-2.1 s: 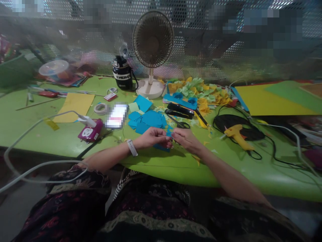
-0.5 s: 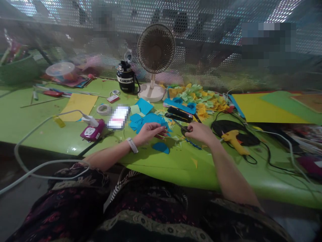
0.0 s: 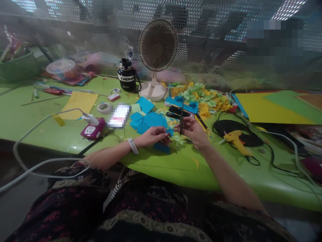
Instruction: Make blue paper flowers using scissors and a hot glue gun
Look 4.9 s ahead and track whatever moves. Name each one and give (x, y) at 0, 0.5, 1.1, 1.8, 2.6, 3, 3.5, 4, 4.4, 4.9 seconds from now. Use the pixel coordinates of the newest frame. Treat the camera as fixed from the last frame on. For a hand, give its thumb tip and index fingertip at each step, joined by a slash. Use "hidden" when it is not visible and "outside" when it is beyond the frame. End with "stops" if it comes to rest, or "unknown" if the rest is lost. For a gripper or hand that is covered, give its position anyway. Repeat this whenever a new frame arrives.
black-handled scissors: (182, 122) (178, 126) (174, 128) (172, 131) stops
small blue paper piece: (170, 133) (170, 134) (168, 131) (162, 121) (164, 122) (164, 123) (163, 121) (165, 123) (164, 123) (163, 121)
left hand: (170, 134)/(166, 136) (171, 138)/(167, 140) (170, 134)/(166, 133) (160, 117)/(156, 119) (161, 121)/(157, 122) (162, 121)/(157, 123) (161, 120)/(157, 122) (164, 122)/(159, 125) (163, 121)/(159, 124) (161, 119)/(159, 122)
right hand: (177, 131)/(183, 122) (174, 134)/(180, 124) (170, 134)/(176, 125) (167, 139)/(174, 135) (166, 138)/(172, 135) (166, 137)/(172, 136) (166, 137)/(174, 137) (168, 137)/(177, 136) stops

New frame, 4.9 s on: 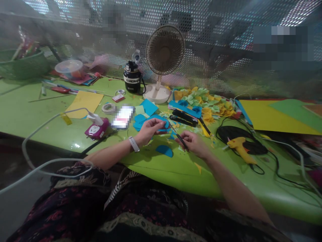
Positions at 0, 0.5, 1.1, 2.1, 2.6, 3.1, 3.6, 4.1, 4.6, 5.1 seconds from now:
black-handled scissors: (178, 135) (185, 125) (185, 127) (186, 129) (186, 129) (186, 129) (186, 131) (180, 129) (170, 135) (171, 133)
small blue paper piece: (167, 124) (165, 123) (167, 130) (171, 131) (172, 134) (169, 130) (168, 129) (164, 122) stops
left hand: (166, 122)/(163, 125) (162, 118)/(162, 123) (165, 131)/(168, 126) (170, 130)/(171, 120) (172, 133)/(167, 133) (171, 129)/(164, 131) (170, 127)/(163, 130) (166, 121)/(160, 124) (165, 121)/(158, 124) (166, 123)/(161, 126)
right hand: (173, 141)/(182, 142) (181, 131)/(189, 132) (185, 131)/(187, 130) (173, 134)/(173, 135) (172, 137)/(175, 139) (189, 133)/(191, 131) (189, 136)/(191, 134) (180, 137)/(183, 135) (168, 143)/(173, 143) (171, 139)/(174, 142)

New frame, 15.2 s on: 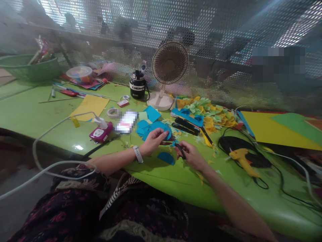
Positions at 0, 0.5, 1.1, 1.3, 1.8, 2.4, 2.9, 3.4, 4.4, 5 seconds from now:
black-handled scissors: (178, 146) (178, 145) (179, 147) (179, 147) (180, 147) (180, 146) (180, 146) (180, 146) (185, 139) (185, 137)
left hand: (169, 132)/(164, 136) (168, 130)/(164, 134) (170, 131)/(164, 135) (169, 131)/(164, 135) (169, 132)/(166, 135) (169, 131)/(166, 134) (169, 131)/(165, 133) (169, 130)/(165, 133) (168, 132)/(166, 128) (171, 137)/(170, 129)
right hand: (172, 148)/(179, 151) (172, 149)/(179, 152) (172, 149)/(179, 152) (172, 149)/(180, 152) (172, 149)/(179, 152) (173, 149)/(180, 152) (174, 149)/(181, 153) (174, 149)/(181, 152) (185, 141)/(189, 144) (173, 148)/(177, 148)

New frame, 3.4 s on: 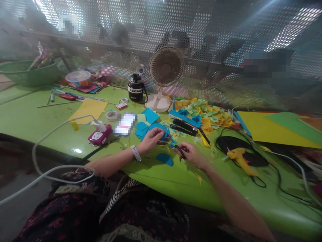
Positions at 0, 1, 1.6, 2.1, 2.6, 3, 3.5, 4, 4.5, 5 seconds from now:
black-handled scissors: (177, 147) (183, 140) (182, 138) (182, 138) hidden hidden hidden hidden hidden hidden
small blue paper piece: (166, 135) (165, 134) (167, 137) (169, 137) (170, 138) (169, 138) (169, 144) stops
blue paper semicircle: (165, 159) (165, 159) (165, 159) (177, 143) (175, 142) (175, 142) (176, 145) stops
left hand: (166, 131)/(163, 134) (165, 133)/(164, 129) (169, 138)/(168, 131) (168, 138)/(165, 136) (170, 140)/(165, 140) (171, 142)/(167, 134) (173, 148)/(168, 143) (174, 149)/(170, 147) (172, 147)/(170, 143) (173, 144)/(169, 146)
right hand: (171, 150)/(179, 153) (183, 142)/(188, 145) (172, 149)/(175, 150) (176, 142)/(179, 145) (176, 141)/(176, 141) (172, 145)/(173, 140) (176, 145)/(176, 140) (176, 144)/(176, 141) (176, 145)/(175, 143) (176, 146)/(173, 140)

